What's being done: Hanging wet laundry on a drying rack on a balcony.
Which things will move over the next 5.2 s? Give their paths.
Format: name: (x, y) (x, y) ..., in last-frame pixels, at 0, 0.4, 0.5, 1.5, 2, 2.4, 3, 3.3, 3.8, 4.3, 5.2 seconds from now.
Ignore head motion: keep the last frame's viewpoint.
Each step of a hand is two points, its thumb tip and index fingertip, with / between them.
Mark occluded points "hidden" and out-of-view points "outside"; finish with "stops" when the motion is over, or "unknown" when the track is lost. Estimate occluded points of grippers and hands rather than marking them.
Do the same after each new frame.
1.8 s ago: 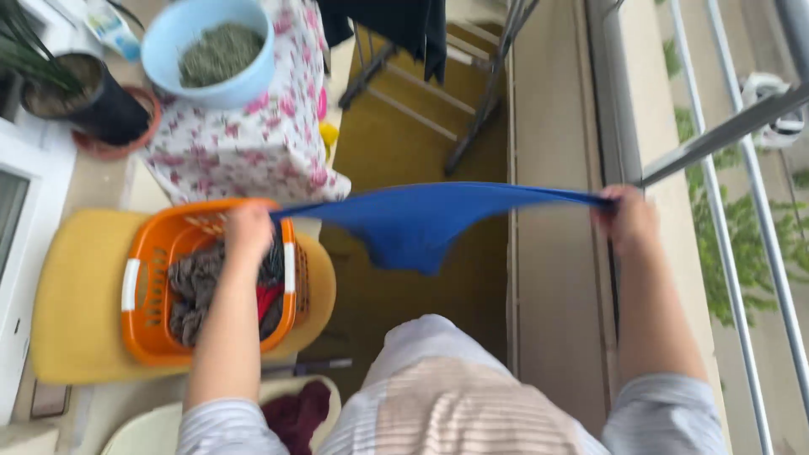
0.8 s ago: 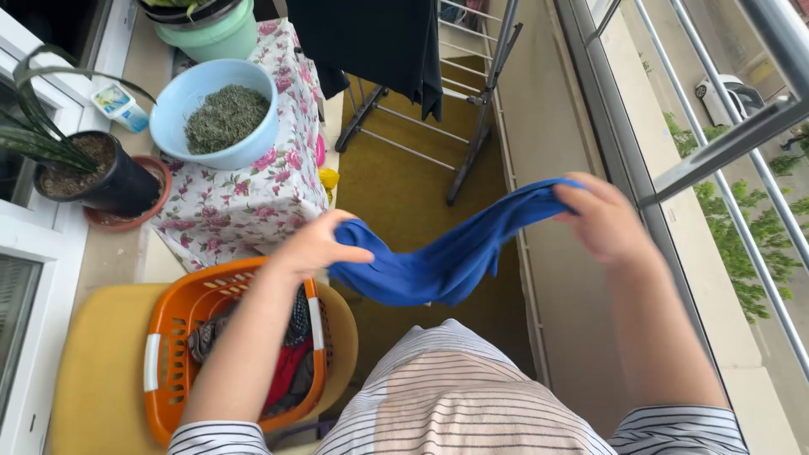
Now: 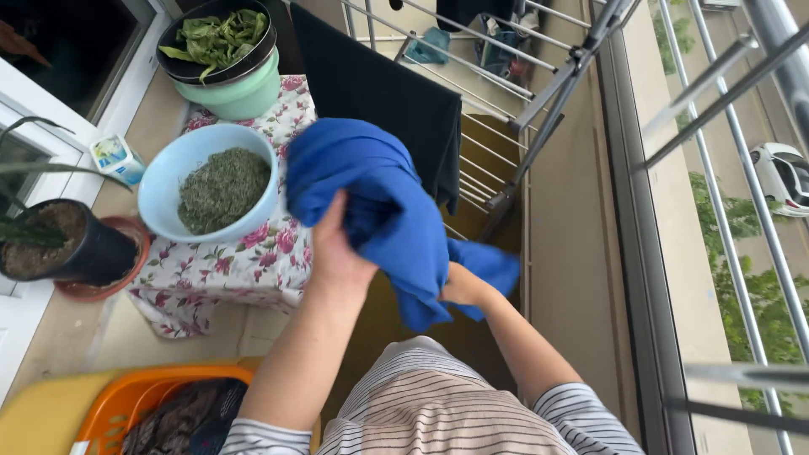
blue T-shirt: (379, 209) (397, 135) (391, 111) outside outside outside (398, 21) outside outside (401, 19) (403, 24)
left hand: (337, 190)/(359, 172) (274, 122)/(289, 109) (278, 103)/(293, 91) outside outside outside (381, 35)/(394, 28) outside outside (365, 3)/(360, 4) outside
right hand: (432, 313)/(415, 277) (493, 114)/(487, 95) (500, 76)/(493, 58) (445, 61)/(432, 40) (408, 4)/outside outside/(464, 8) (416, 48)/(412, 32) (470, 34)/(466, 13) (485, 23)/(484, 3) (473, 62)/(485, 76) (533, 81)/(526, 87)

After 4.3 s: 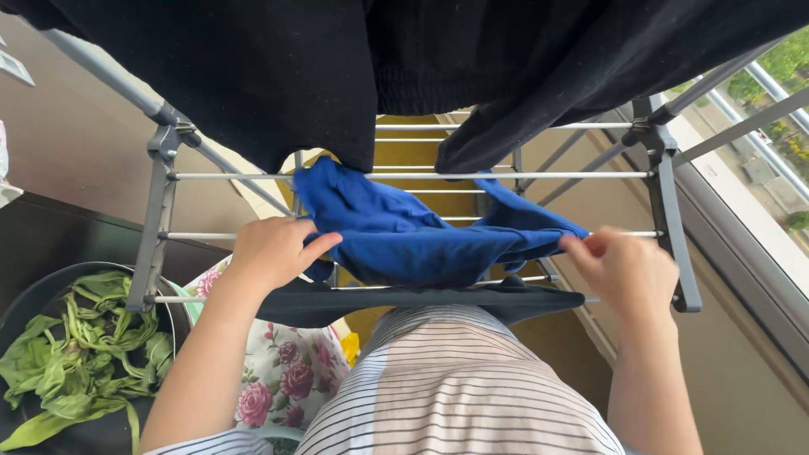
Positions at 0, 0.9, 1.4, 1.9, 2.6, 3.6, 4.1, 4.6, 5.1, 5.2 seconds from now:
blue T-shirt: (423, 240) (446, 248) (427, 256) (429, 251) (591, 316) stops
left hand: (340, 236)/(318, 227) (245, 234)/(231, 228) (236, 220)/(224, 220) (222, 244)/(201, 242) (376, 318)/(368, 322) outside outside outside outside outside
right hand: (560, 239)/(580, 243) (658, 227)/(639, 229) (607, 226)/(623, 222) (622, 239)/(623, 245) (580, 277)/(589, 270) outside outside outside outside outside

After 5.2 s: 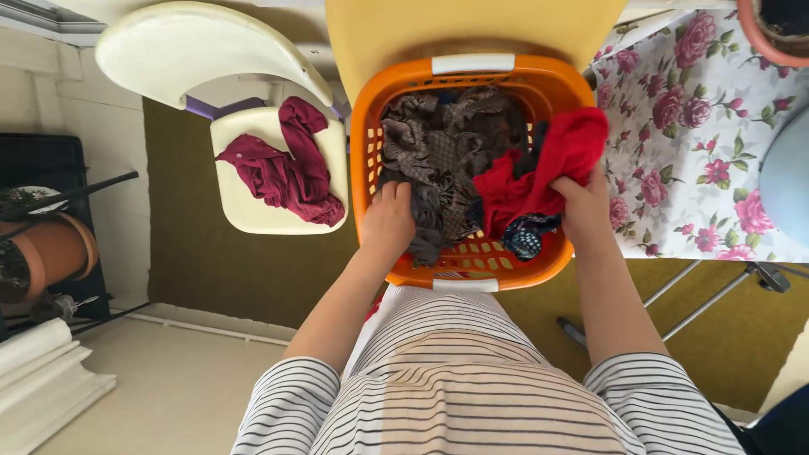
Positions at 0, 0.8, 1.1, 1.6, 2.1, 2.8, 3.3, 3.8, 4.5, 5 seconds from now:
gray garment: (427, 221) (408, 221) (427, 217) (348, 189) (414, 250) (441, 377) outside outside outside outside
red garment: (544, 171) (496, 183) (489, 185) (484, 264) stops
navy dotted garment: (528, 234) (512, 243) (512, 243) (512, 243) (512, 243) (512, 243) (512, 243) (512, 243) (512, 243) hidden
left hand: (405, 209)/(408, 190) (376, 260)/(377, 242) (396, 248)/(404, 221) (198, 291)/(193, 246) (338, 264)/(333, 215) (385, 365)/(423, 320) outside outside outside outside
right hand: (550, 179)/(563, 144) (518, 202)/(520, 171) (479, 225)/(482, 169) (426, 244)/(424, 195) (462, 221)/(434, 189) (420, 453)/(558, 432) outside outside outside outside

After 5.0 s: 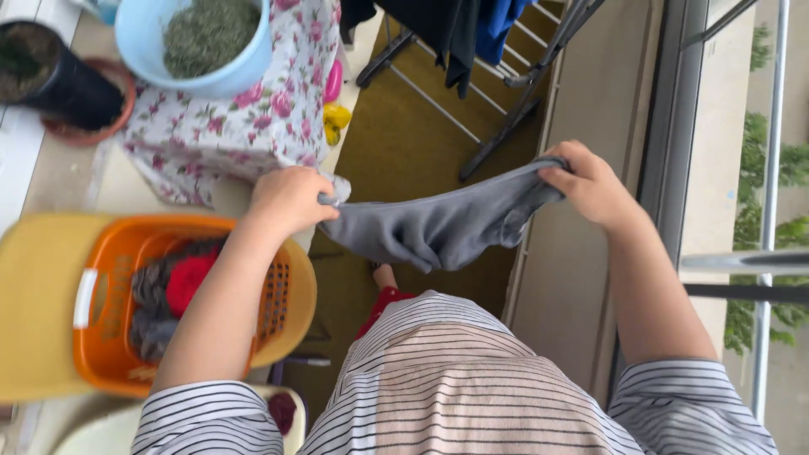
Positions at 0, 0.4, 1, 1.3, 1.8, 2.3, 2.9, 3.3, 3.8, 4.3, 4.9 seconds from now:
gray garment: (436, 225) (398, 137) (395, 36) (409, 18) (405, 27) (403, 35) (417, 46) (413, 52) (397, 61) (418, 51) hidden
left hand: (332, 219)/(326, 192) (345, 95)/(342, 77) outside outside outside (403, 9)/outside (384, 33)/(378, 21) (375, 22)/(372, 26) (359, 0)/(361, 1) (375, 5)/(371, 5) (386, 58)/(388, 57)
right hand: (541, 179)/(547, 170) (483, 98)/(480, 77) (451, 30)/(462, 19) (457, 22)/outside (444, 29)/(455, 7) (421, 49)/(432, 31) (422, 80)/(432, 87) (457, 74)/(463, 80) (454, 69)/(459, 74) (479, 76)/(486, 86) (477, 53)/(480, 57)

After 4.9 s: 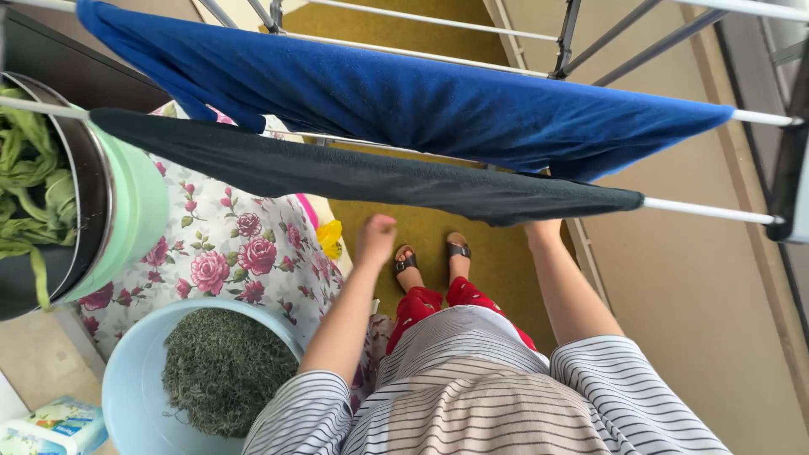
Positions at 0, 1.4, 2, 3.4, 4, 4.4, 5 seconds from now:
left hand: (391, 227)/(390, 221) outside outside outside outside outside outside
right hand: (526, 188)/(526, 183) outside outside outside outside outside outside

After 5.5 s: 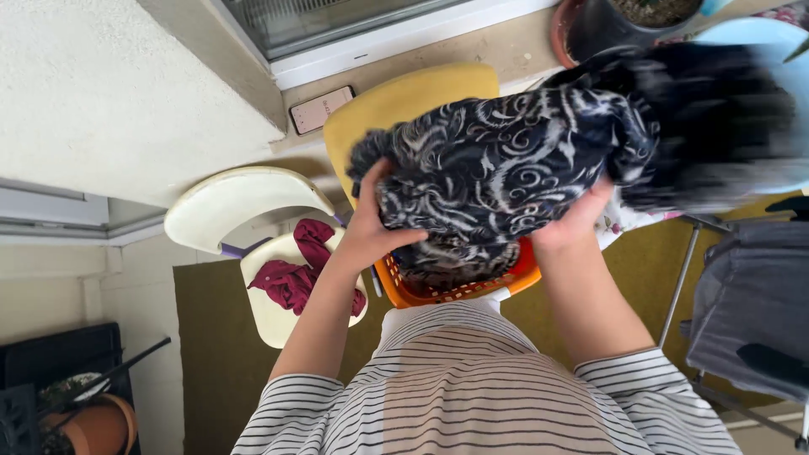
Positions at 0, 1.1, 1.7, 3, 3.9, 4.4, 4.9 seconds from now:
black paisley pants: (518, 164) (696, 374) outside outside outside (758, 415) outside
left hand: (424, 230)/(395, 169) (658, 334)/(695, 264) outside outside outside (693, 311)/(687, 311) outside
right hand: (589, 143)/(540, 119) (679, 352)/(654, 321) outside outside outside outside outside

